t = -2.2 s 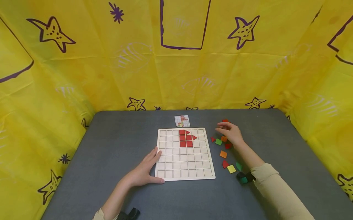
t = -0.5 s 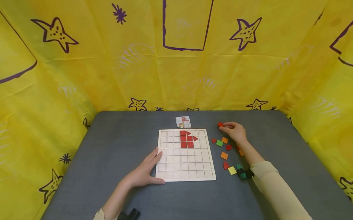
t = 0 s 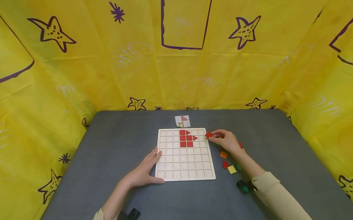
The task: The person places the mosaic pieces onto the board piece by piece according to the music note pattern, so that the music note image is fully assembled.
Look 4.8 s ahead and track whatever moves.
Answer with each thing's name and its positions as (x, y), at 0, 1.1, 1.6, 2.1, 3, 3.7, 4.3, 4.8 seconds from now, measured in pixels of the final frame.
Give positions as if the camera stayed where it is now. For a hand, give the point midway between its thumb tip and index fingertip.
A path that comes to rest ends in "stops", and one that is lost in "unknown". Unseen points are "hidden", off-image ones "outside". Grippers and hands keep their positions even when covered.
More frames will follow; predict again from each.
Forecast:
red square tile: (208, 135) (196, 144) stops
red triangle tile: hidden hidden hidden (213, 140) (211, 140) (203, 143) stops
right hand: (209, 138) (196, 145) (206, 141) (213, 140) (210, 142) (202, 145) (201, 146) (209, 141)

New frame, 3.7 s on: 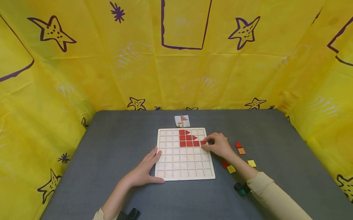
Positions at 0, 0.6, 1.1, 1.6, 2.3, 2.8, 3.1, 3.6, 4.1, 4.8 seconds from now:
orange square tile: (224, 138) (224, 138) (224, 138) (224, 138) (224, 139) (221, 137) (212, 138) (195, 146) (185, 149) (183, 150)
right hand: (201, 145) (200, 146) (208, 141) (223, 140) (225, 140) (222, 140) (212, 141) (194, 148) (185, 151) (182, 152)

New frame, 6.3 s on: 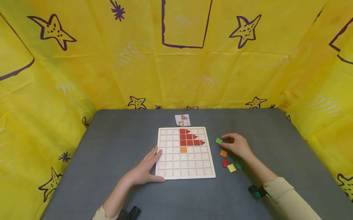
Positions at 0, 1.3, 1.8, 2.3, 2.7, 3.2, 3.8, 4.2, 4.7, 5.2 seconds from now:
green square tile: (219, 141) (201, 147) (187, 154) (184, 156) stops
orange square tile: (223, 153) (223, 153) (223, 153) (223, 153) (223, 153) (223, 153) (223, 153) (223, 153) (222, 152) (208, 153)
right hand: (220, 142) (201, 150) (187, 157) (184, 158) (186, 157) (204, 153) (222, 154) (224, 155) (223, 155) (207, 155)

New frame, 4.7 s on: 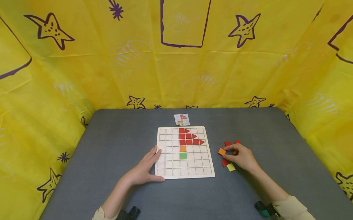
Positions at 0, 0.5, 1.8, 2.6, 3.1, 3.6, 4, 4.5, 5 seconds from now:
orange square tile: (222, 152) (207, 152) (184, 163) stops
red quarter-circle tile: (227, 144) (227, 144) (227, 144) (227, 144) (227, 144) (227, 144) (227, 144) (226, 144) (211, 147)
right hand: (222, 154) (207, 155) (183, 166) (206, 157) (224, 148) (228, 146) (228, 146) (227, 146) (211, 149)

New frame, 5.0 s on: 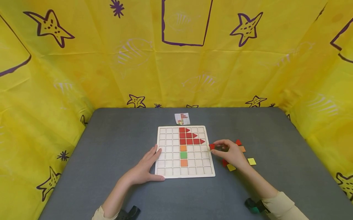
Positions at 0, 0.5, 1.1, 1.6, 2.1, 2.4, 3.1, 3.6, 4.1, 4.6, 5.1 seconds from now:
red quarter-circle tile: (212, 147) (195, 156) (184, 170) stops
yellow square tile: (231, 167) (231, 167) (231, 167) (231, 167) (231, 167) (231, 167) (231, 167) (231, 166) (230, 166) (217, 164) (196, 165)
right hand: (212, 149) (195, 158) (184, 173) (185, 174) (185, 172) (186, 171) (218, 162) (231, 168) (231, 169) (217, 167) (195, 168)

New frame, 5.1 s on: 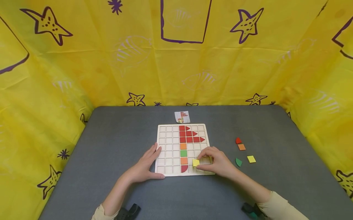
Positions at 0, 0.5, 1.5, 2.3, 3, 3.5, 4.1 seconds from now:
yellow square tile: (196, 163) (180, 161) (176, 161) stops
yellow square tile: (252, 159) (252, 159) (252, 159) (251, 159) (251, 159) (242, 155) (204, 157)
right hand: (195, 166) (179, 164) (188, 157) (234, 155) (252, 160) (242, 158) (204, 160)

